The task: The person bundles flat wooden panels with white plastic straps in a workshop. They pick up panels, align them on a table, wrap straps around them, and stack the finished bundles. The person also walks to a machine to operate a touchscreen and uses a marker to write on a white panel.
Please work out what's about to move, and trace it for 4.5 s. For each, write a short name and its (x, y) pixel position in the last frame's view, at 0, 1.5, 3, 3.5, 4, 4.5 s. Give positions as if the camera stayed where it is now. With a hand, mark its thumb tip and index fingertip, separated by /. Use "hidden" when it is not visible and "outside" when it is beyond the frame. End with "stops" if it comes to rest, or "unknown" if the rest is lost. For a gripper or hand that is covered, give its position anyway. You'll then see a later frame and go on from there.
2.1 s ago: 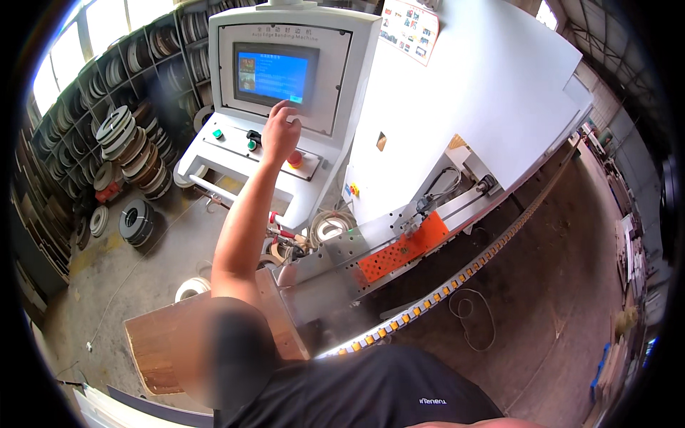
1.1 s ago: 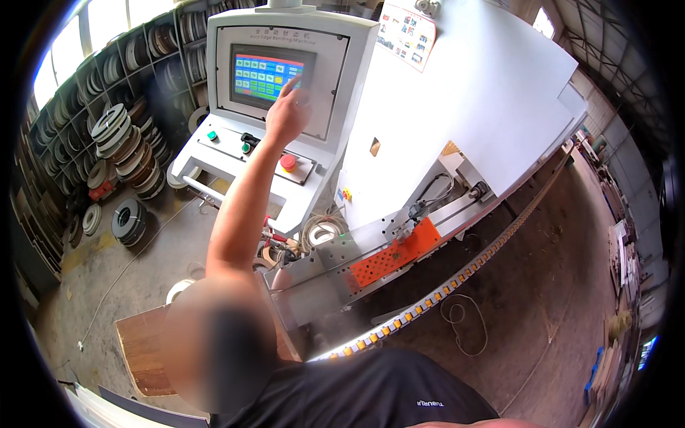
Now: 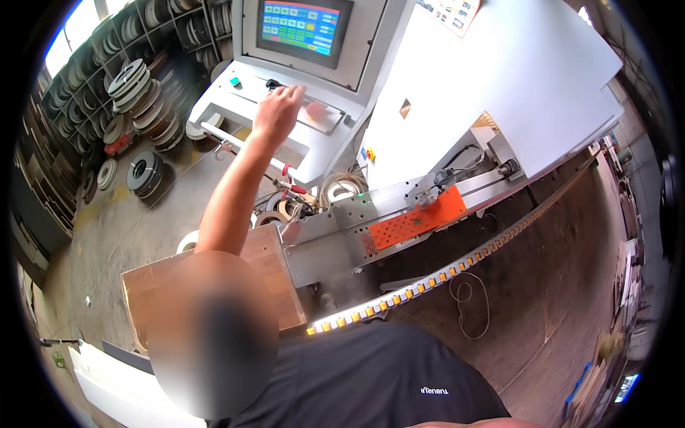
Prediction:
black-handled knife: hidden outside (254, 414) (199, 422) (153, 388) (130, 398)
left hand: (298, 103)/(303, 92) outside (251, 409)/(256, 407) (197, 417)/(201, 416) (149, 384)/(156, 383) (127, 395)/(133, 398)
right hand: (433, 328)/(436, 325) (357, 328)/(357, 323) (148, 349)/(148, 345) (148, 331)/(153, 326) (125, 305)/(130, 302) (90, 290)/(93, 288)

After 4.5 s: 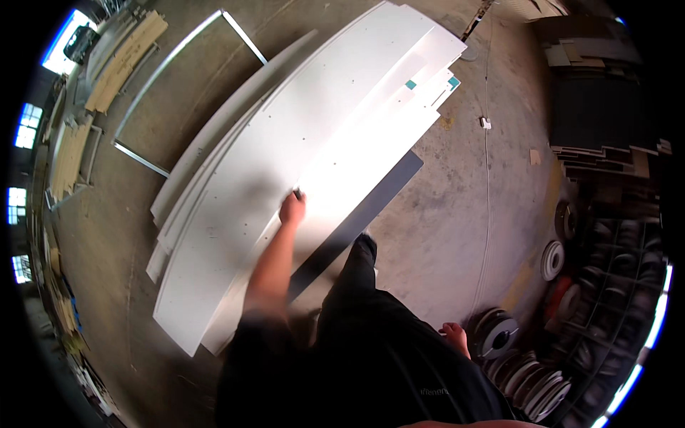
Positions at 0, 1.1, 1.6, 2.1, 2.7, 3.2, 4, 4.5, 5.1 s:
black-handled knife: (298, 194) (266, 135) (383, 178) (369, 173) (355, 168) (351, 169) (347, 170) (348, 173) (343, 186)
left hand: (303, 194)/(296, 195) (272, 127)/(263, 122) (380, 168)/(381, 172) (363, 168)/(363, 170) (356, 167)/(352, 170) (346, 167)/(349, 172) (344, 175)/(339, 179) (347, 174)/(343, 177) (342, 175)/(351, 181)
right hand: (445, 324)/(443, 325) (428, 129)/(428, 126) (324, 78)/(310, 62) (339, 89)/(329, 73) (293, 161)/(278, 158) stops

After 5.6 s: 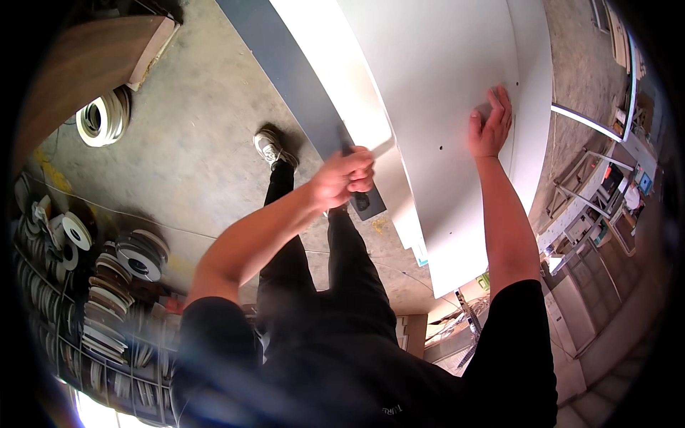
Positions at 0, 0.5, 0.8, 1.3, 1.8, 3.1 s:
black-handled knife: (351, 167) (218, 109) (304, 61) (308, 33) hidden hidden
white plastic edge strip: hidden (362, 12) (362, 12) (392, 33) hidden hidden
left hand: (366, 155)/(348, 170) (186, 77)/(234, 63) (314, 35)/(338, 46) (332, 22)/(321, 51) unknown
right hand: (475, 110)/(489, 92) (477, 106)/(493, 89) (438, 15)/(466, 2) outside outside unknown

